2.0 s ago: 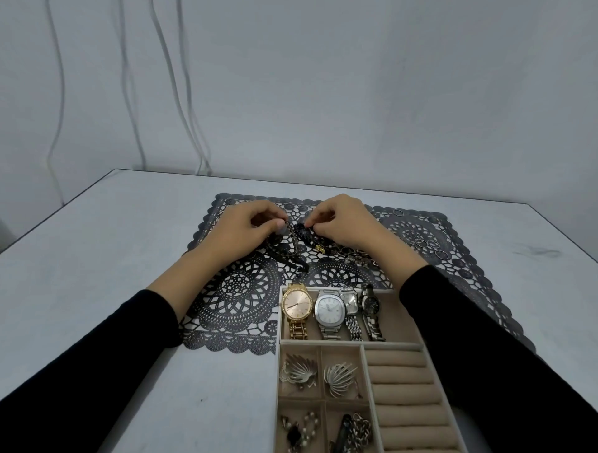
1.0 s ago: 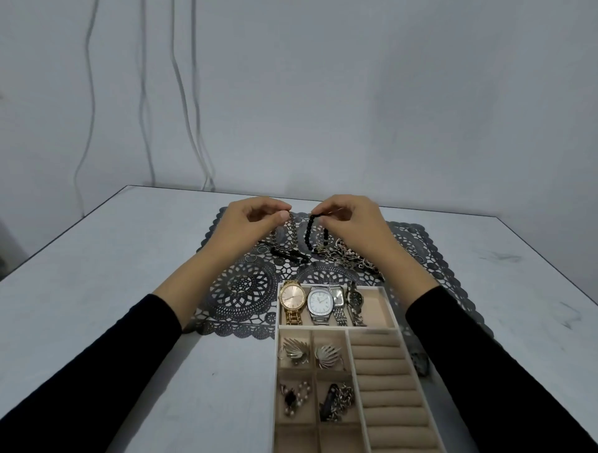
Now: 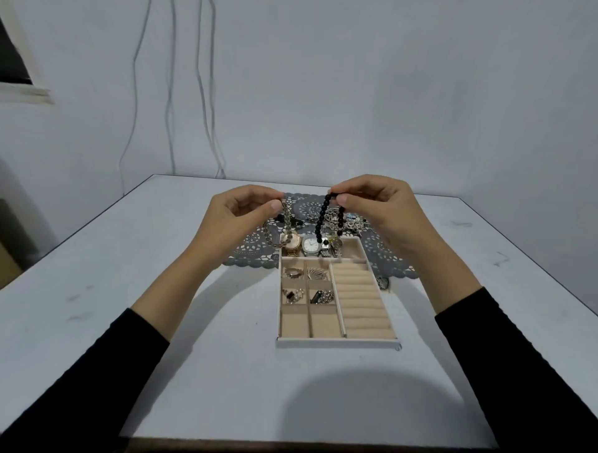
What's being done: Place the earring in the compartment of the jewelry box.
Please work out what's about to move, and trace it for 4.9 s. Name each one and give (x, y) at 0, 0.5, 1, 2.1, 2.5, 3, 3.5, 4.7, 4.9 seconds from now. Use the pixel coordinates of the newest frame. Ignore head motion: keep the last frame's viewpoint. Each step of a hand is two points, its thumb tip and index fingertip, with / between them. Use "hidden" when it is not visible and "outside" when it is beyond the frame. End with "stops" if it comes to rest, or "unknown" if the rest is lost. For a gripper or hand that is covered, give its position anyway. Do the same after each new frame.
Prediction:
black beaded bracelet: (330, 221) (328, 296) (324, 313) (320, 325) (322, 326) stops
brown beaded bracelet: (278, 223) (267, 237) (268, 237) (270, 242) (272, 243) (273, 245) (274, 245) (271, 242) (276, 245)
left hand: (279, 205)/(282, 197) (264, 215)/(266, 206) (266, 217)/(269, 207) (270, 222)/(273, 211) (272, 225)/(276, 215) (274, 226)/(276, 216) (273, 224)/(276, 214) (271, 223)/(274, 211) (275, 224)/(279, 212)
right hand: (338, 201)/(334, 189) (336, 273)/(325, 264) (328, 292)/(315, 286) (330, 323)/(320, 312) (329, 321)/(317, 319) (320, 310)/(310, 302) (320, 317)/(310, 313) (335, 281)/(328, 274) (375, 252)/(369, 243)

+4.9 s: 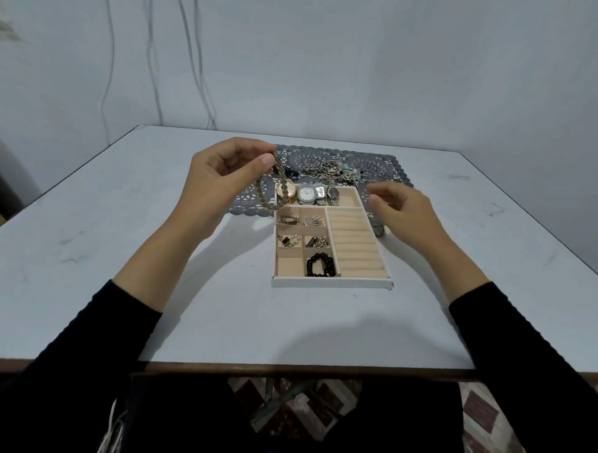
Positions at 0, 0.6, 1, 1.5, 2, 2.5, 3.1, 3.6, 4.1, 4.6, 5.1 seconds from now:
brown beaded bracelet: (271, 183) (299, 218) (295, 245) (291, 247) (299, 256) (295, 257) (296, 258) (289, 267) stops
left hand: (270, 161)/(274, 147) (300, 195)/(305, 182) (294, 227)/(301, 216) (284, 224)/(288, 220) (295, 243)/(303, 231) (284, 248)/(292, 240) (300, 245)/(318, 235) (291, 254)/(306, 258) (293, 249)/(300, 248) (299, 272)/(299, 263) (294, 257)/(304, 252)
right hand: (372, 198)/(366, 189) (377, 223)/(381, 228) (377, 222)/(383, 229) (379, 221)/(380, 224) (378, 222)/(379, 222) (379, 223)/(378, 217) (378, 223)/(378, 222) (378, 223)/(379, 219) stops

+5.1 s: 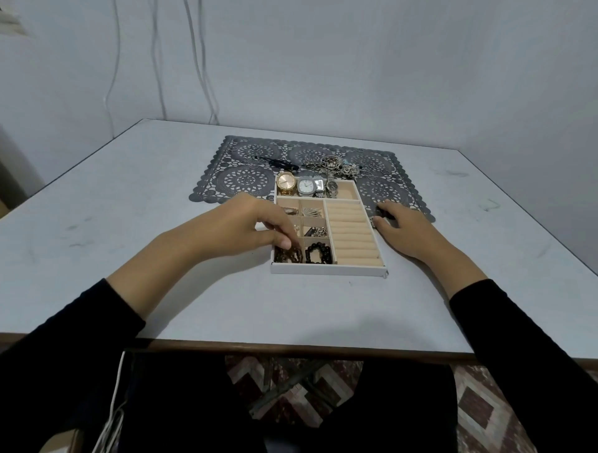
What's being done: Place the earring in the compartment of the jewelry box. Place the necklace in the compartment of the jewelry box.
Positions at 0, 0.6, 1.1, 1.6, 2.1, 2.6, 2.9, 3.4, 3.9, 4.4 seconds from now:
pearl strand with black charm: hidden hidden hidden hidden hidden hidden (342, 152) (346, 133) (349, 121) (349, 115)
left hand: (291, 245)/(301, 239) (274, 163)/(280, 164) (292, 156)/(299, 154) (313, 163)/(319, 158) (306, 162)/(312, 159) (303, 155)/(309, 155) (320, 162)/(323, 160) (325, 170)/(329, 169) (329, 170)/(329, 170) (330, 159)/(329, 162)
right hand: (376, 216)/(375, 209) (385, 177)/(381, 172) (358, 160)/(357, 155) (340, 157)/(338, 155) (330, 162)/(328, 160) (341, 156)/(340, 158) (343, 143)/(342, 145) (353, 122)/(351, 121) (357, 112)/(355, 110) (361, 100)/(361, 99)

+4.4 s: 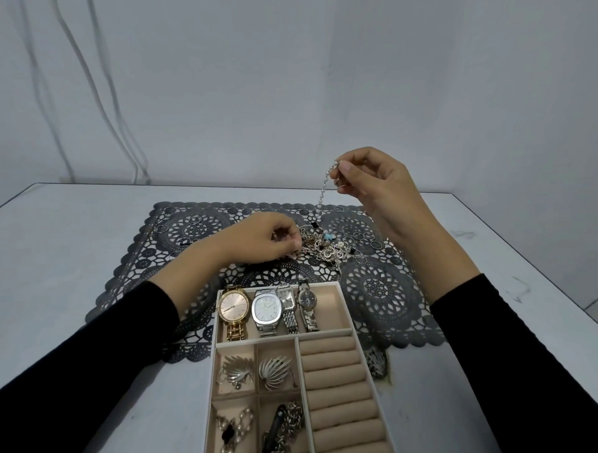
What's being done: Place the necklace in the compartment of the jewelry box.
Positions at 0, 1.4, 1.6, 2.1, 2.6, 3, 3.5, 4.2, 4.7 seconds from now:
pearl strand with black charm: (324, 189) (298, 273) (293, 326) (290, 382) (282, 405) (288, 411) (280, 420) stops
small gold earring: (301, 250) (249, 281) (241, 313) (227, 337) (232, 347) (231, 350) (234, 354) (236, 368) (247, 393)
left hand: (301, 243)/(301, 246) (242, 278)/(246, 273) (232, 315)/(237, 313) (216, 335)/(223, 329) (223, 348)/(230, 347) (223, 348)/(230, 348) (226, 349)/(231, 349) (230, 378)/(237, 366) (244, 401)/(250, 389)
right hand: (340, 168)/(339, 166) (304, 234)/(295, 232) (297, 283)/(285, 274) (296, 353)/(282, 339) (296, 401)/(283, 376) (307, 414)/(295, 397) (267, 427)/(256, 416) (326, 312)/(313, 300) (363, 332)/(362, 310)

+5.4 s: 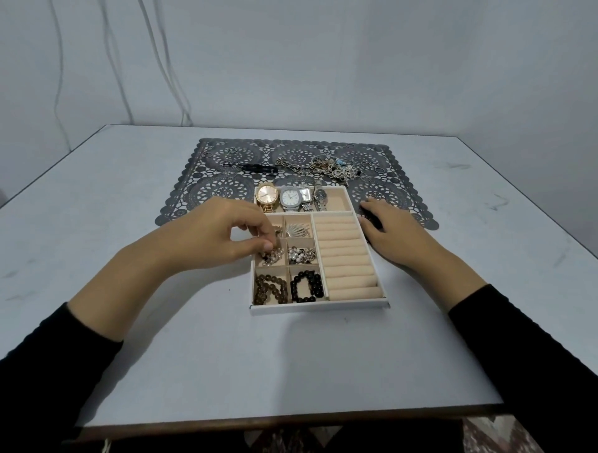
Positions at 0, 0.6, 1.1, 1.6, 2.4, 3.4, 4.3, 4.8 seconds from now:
small silver earring: hidden hidden hidden hidden (337, 145) (342, 135) (347, 114) (344, 98)
gold link chain necklace: hidden hidden hidden hidden (314, 165) (318, 161) (325, 111) (313, 105)
left hand: (273, 244)/(277, 244) (267, 219)/(276, 214) (268, 153)/(279, 147) (300, 158)/(307, 152) (309, 161)/(311, 161) (317, 152)/(318, 151) (319, 92)/(321, 91) (305, 81)/(306, 78)
right hand: (360, 217)/(364, 211) (361, 215)/(360, 208) (362, 167)/(359, 159) (336, 156)/(333, 155) (338, 143)/(338, 148) (343, 133)/(342, 137) (347, 116)/(348, 113) (349, 99)/(348, 96)

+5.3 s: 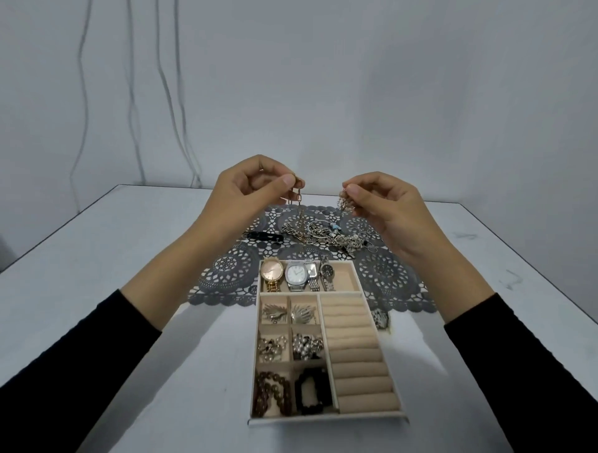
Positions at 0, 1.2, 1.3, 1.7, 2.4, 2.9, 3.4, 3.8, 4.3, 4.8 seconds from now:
small silver earring: (344, 202) (299, 321) (296, 322) (299, 319) (304, 322) stops
gold link chain necklace: (299, 210) (264, 274) (262, 272) (263, 274) (267, 282) (270, 293) (275, 309) (266, 312) (275, 319) (274, 320)
left hand: (290, 180)/(292, 179) (259, 233)/(262, 230) (257, 232)/(258, 229) (256, 233)/(257, 230) (260, 239)/(263, 236) (261, 255)/(263, 250) (270, 278)/(273, 273) (262, 294)/(263, 289) (280, 309)/(285, 303) (273, 317)/(283, 308)
right hand: (351, 193)/(346, 186) (301, 307)/(297, 303) (298, 305)/(294, 302) (301, 300)/(292, 297) (374, 275)/(371, 257) (370, 293)/(371, 277) stops

